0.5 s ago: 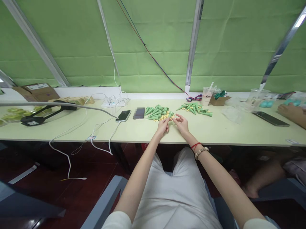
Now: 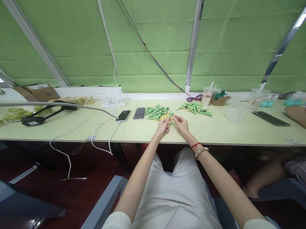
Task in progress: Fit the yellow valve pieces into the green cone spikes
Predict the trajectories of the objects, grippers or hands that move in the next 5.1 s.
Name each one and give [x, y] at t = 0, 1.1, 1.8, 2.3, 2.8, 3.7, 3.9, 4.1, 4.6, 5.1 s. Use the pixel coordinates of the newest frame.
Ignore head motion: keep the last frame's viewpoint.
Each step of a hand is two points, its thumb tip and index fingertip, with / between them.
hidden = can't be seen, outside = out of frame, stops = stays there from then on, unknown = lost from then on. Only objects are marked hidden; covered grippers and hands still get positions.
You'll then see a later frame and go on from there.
green cone spike: [170, 117] [161, 117] [163, 116] [171, 116] stops
left hand: [170, 117]/[172, 121] [162, 114]/[164, 118] [165, 114]/[167, 118] [174, 118]/[173, 120] [171, 117]/[171, 119] [172, 117]/[173, 121] [172, 117]/[173, 120] [172, 118]/[172, 121] [170, 117]/[171, 120] [172, 117]/[172, 119]

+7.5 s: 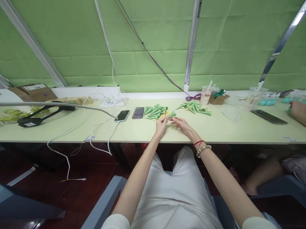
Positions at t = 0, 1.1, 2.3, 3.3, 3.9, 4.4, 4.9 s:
green cone spike: [172, 116] [172, 117] [160, 96] [155, 107] [153, 105] [154, 105] [156, 107]
yellow valve piece: [172, 119] [174, 120] [162, 98] [156, 107] [155, 105] [156, 106] [157, 108]
left hand: [169, 117]/[170, 116] [171, 119]/[171, 117] [157, 99]/[160, 97] [151, 109]/[155, 107] [152, 108]/[154, 109] stops
right hand: [172, 118]/[170, 119] [174, 119]/[172, 121] [159, 101]/[159, 102] [155, 107]/[156, 108] [154, 104]/[156, 106] [155, 103]/[155, 108] [155, 110]/[158, 109]

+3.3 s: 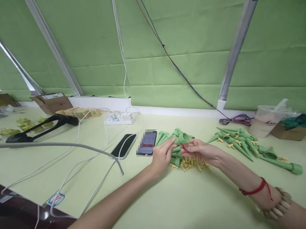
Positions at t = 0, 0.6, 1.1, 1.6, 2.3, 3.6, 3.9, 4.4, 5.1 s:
right hand: [183, 148]/[184, 146] [183, 143]/[186, 146] [184, 140]/[182, 146] [182, 152]/[188, 149] [185, 144]/[182, 151] [180, 146]/[189, 147] [184, 145]/[190, 149] [181, 145]/[180, 149] [185, 141]/[181, 147]

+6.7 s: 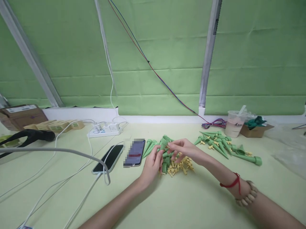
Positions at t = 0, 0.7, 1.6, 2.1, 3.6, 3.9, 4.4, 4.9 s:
right hand: [167, 148]/[165, 150] [169, 141]/[167, 147] [169, 149]/[172, 150] [168, 146]/[169, 152] [169, 143]/[165, 148] [169, 147]/[171, 149] [167, 144]/[166, 146] [166, 151]/[171, 152]

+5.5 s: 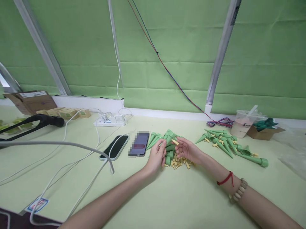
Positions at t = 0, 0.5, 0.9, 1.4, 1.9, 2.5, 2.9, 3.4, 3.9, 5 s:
green cone spike: [168, 139] [169, 140] [167, 139] [166, 136] [158, 130] [156, 138] hidden hidden hidden hidden
yellow valve piece: [175, 142] [174, 143] [174, 142] [174, 143] [186, 149] hidden hidden hidden hidden hidden
green cone spike with yellow valve: [254, 160] [254, 160] [254, 160] [254, 160] [254, 160] [254, 160] [254, 160] [254, 160] [258, 158] [217, 151]
left hand: [167, 141]/[169, 145] [167, 142]/[169, 142] [165, 140]/[166, 140] [162, 137]/[162, 137] [155, 135]/[157, 131] [159, 144]/[165, 137] [165, 145]/[168, 139] [168, 148]/[173, 143] [171, 151]/[175, 146] [170, 150]/[174, 146]
right hand: [175, 138]/[173, 145] [174, 145]/[174, 148] [173, 144]/[177, 147] [179, 147]/[177, 151] [186, 154]/[185, 150] [185, 153]/[184, 152] [198, 140]/[201, 130] [222, 151]/[234, 146] [242, 154]/[236, 150] [222, 142]/[218, 140]

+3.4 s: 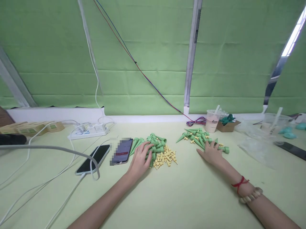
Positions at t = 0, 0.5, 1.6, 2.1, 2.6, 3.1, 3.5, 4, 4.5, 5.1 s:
green cone spike with yellow valve: [221, 148] [222, 148] [189, 148] [194, 145] [188, 145] [185, 143] [179, 144] stops
right hand: [199, 147]/[208, 142] [213, 148]/[209, 145] [195, 139]/[192, 138] [191, 142]/[195, 146] [193, 140]/[193, 145] [192, 140]/[193, 143] [190, 147]/[191, 149] [191, 147]/[191, 151] [191, 145]/[193, 149] [191, 148]/[192, 151]

